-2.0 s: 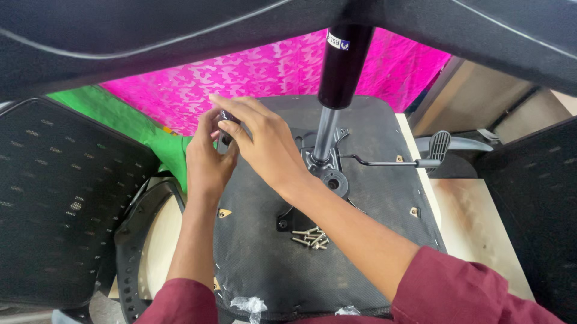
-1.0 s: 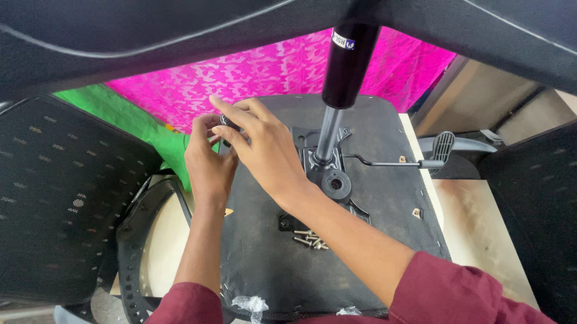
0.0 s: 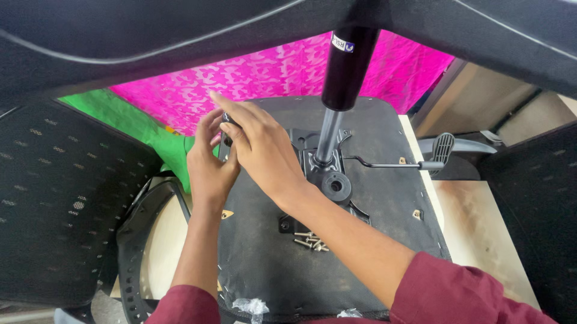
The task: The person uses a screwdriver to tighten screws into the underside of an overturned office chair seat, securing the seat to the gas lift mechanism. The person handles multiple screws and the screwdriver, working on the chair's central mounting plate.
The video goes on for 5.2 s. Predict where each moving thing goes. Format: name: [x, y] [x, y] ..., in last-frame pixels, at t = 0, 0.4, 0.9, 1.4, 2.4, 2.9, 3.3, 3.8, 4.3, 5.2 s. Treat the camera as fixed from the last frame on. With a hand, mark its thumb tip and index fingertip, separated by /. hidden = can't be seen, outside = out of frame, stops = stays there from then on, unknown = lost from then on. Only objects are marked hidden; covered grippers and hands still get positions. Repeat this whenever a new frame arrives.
right hand: [224, 124]/[215, 91] [221, 134]/[211, 105] [223, 120]/[214, 84] [223, 118]/[214, 82] [230, 115]/[234, 69] [229, 117]/[238, 66] [225, 127]/[224, 77] [220, 131]/[215, 90] stops

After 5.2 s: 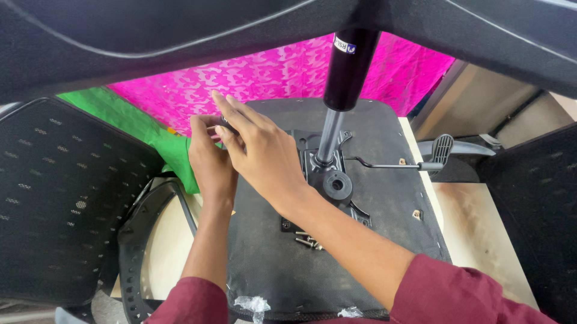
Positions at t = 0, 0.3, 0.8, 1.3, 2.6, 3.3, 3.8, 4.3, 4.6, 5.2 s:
black-handled screwdriver: [229, 129] [227, 127] [228, 136] [227, 141] [227, 139] [228, 138] [229, 137] [230, 133] [231, 129] [229, 128]
left hand: [239, 129]/[217, 120] [242, 131]/[225, 104] [246, 130]/[226, 104] [247, 126]/[226, 103] [241, 131]/[227, 113] [246, 125]/[219, 94] [248, 124]/[222, 95] [247, 131]/[233, 107] [246, 130]/[221, 113] [242, 126]/[218, 110]

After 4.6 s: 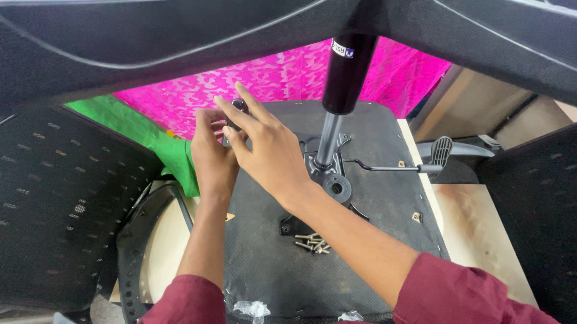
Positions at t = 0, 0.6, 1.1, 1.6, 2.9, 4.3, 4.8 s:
left hand: [246, 129]/[221, 113] [242, 126]/[218, 109] [248, 127]/[225, 112] [249, 131]/[231, 121] [233, 160]/[227, 159] stops
right hand: [227, 131]/[217, 97] [226, 134]/[212, 95] [224, 122]/[222, 99] [224, 118]/[229, 94] [238, 112]/[229, 86] [234, 111]/[230, 81] [223, 111]/[230, 75]

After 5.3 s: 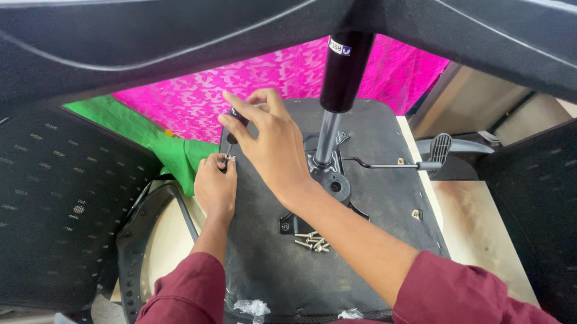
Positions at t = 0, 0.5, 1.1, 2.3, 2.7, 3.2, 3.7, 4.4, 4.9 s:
right hand: [227, 123]/[230, 98] [235, 122]/[234, 97] [237, 109]/[231, 74] [241, 123]/[242, 97] [237, 124]/[242, 96] [245, 128]/[244, 106] [235, 118]/[233, 90] [231, 122]/[233, 95] [232, 123]/[228, 98]

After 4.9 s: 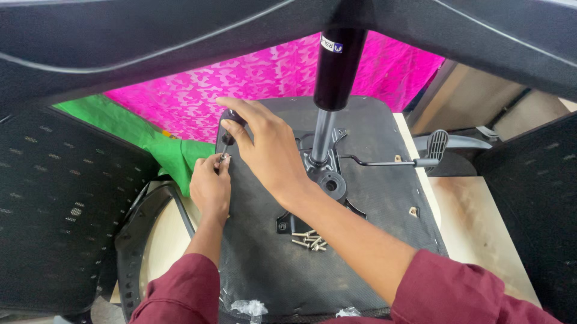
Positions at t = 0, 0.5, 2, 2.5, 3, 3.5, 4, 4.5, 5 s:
black-handled screwdriver: [228, 138] [272, 125] [339, 156] [351, 154] [356, 160] [356, 165] [366, 177] stops
left hand: [226, 158]/[223, 156] [229, 157]/[219, 162] [229, 153]/[222, 157] [225, 155]/[220, 145] [228, 155]/[215, 155] [226, 155]/[214, 148] [228, 154]/[221, 147] [226, 156]/[218, 156] [226, 155]/[206, 151]
right hand: [225, 124]/[221, 100] [275, 110]/[275, 84] [365, 136]/[366, 116] [389, 135]/[388, 114] [418, 146]/[414, 135] [414, 159]/[410, 149] [405, 185]/[398, 179] [404, 183]/[395, 177] [403, 184]/[394, 177]

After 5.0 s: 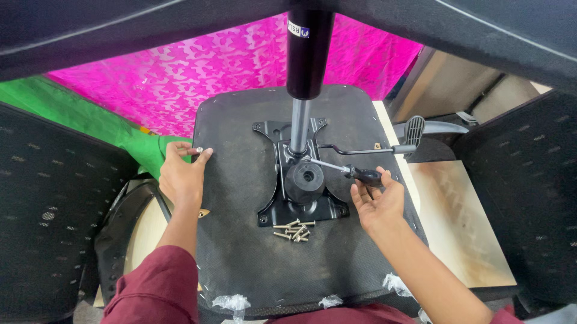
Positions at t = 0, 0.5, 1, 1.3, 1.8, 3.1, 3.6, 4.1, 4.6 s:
black-handled screwdriver: [349, 171] [348, 172] [348, 172] [347, 171] [347, 171] [341, 169] [343, 164] [361, 171] [395, 195]
silver screw: [199, 150] [199, 151] [201, 152] [200, 152] [200, 150] [191, 143] [249, 203] [265, 224] hidden
left hand: [208, 152]/[187, 149] [206, 153]/[195, 142] [213, 153]/[203, 149] [207, 156]/[205, 151] [211, 152]/[196, 159] [200, 143]/[190, 148] [247, 210]/[245, 203] [269, 238]/[268, 217] [317, 230]/[314, 221]
right hand: [388, 174]/[379, 168] [388, 174]/[379, 168] [388, 175]/[379, 169] [389, 174]/[379, 170] [388, 174]/[378, 169] [383, 170]/[374, 166] [389, 169]/[379, 166] [408, 174]/[398, 169] [442, 188]/[434, 180]

